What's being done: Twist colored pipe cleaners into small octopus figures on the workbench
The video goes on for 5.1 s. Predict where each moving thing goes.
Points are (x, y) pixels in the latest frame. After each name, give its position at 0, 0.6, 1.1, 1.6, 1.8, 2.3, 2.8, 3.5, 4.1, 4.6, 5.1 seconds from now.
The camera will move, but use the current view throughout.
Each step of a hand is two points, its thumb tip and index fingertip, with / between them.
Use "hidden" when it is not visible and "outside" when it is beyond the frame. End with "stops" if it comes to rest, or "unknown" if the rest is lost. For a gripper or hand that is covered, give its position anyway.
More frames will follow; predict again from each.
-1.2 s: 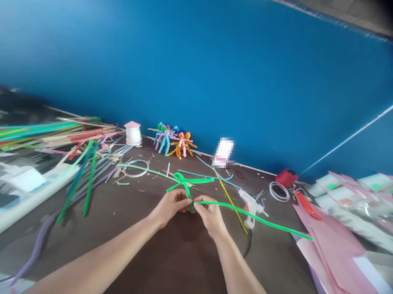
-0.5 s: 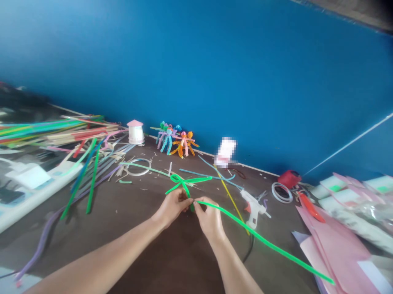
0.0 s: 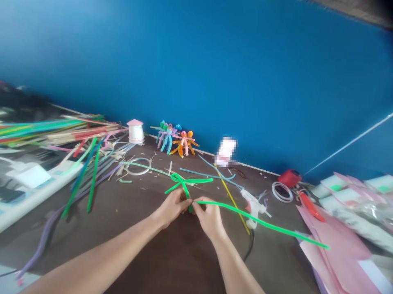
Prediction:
looped green pipe cleaner figure: (185, 186) (186, 186) (187, 185) (187, 183) (183, 185) (182, 187) (181, 187) (176, 187) (177, 187) (175, 187) (191, 195)
long green pipe cleaner: (258, 220) (256, 212) (255, 221) (231, 188) (237, 192) (251, 207) (250, 214) (251, 217) (260, 227) (260, 237) (208, 251)
left hand: (193, 199)/(189, 201) (197, 206)/(194, 211) (193, 206)/(204, 200) (196, 205)/(207, 195) (194, 203)/(198, 204) (194, 203)/(196, 207) (193, 204)/(194, 209) (189, 202)/(192, 204) (189, 202)/(194, 202) (189, 199)/(191, 205) (189, 196)/(191, 201)
right hand: (195, 202)/(192, 206) (200, 201)/(200, 202) (202, 206)/(200, 205) (203, 206)/(204, 210) (202, 206)/(201, 207) (199, 206)/(199, 206) (198, 206)/(200, 209) (199, 202)/(197, 199) (200, 200)/(196, 201) (200, 201)/(195, 202) (195, 204)/(187, 201)

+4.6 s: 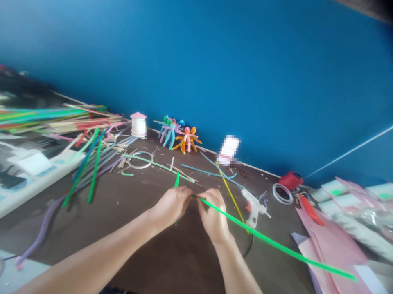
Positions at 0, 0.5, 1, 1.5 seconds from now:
looped green pipe cleaner figure: (177, 183) (193, 192) (191, 192) (189, 200)
long green pipe cleaner: (261, 237) (208, 248) (191, 245) (224, 279)
left hand: (190, 196)/(192, 201) (190, 192)/(192, 198) (189, 192)/(193, 193) (194, 204)/(196, 207)
right hand: (202, 198)/(196, 199) (196, 201)/(189, 197) (192, 205)/(193, 209) (207, 195)/(203, 193)

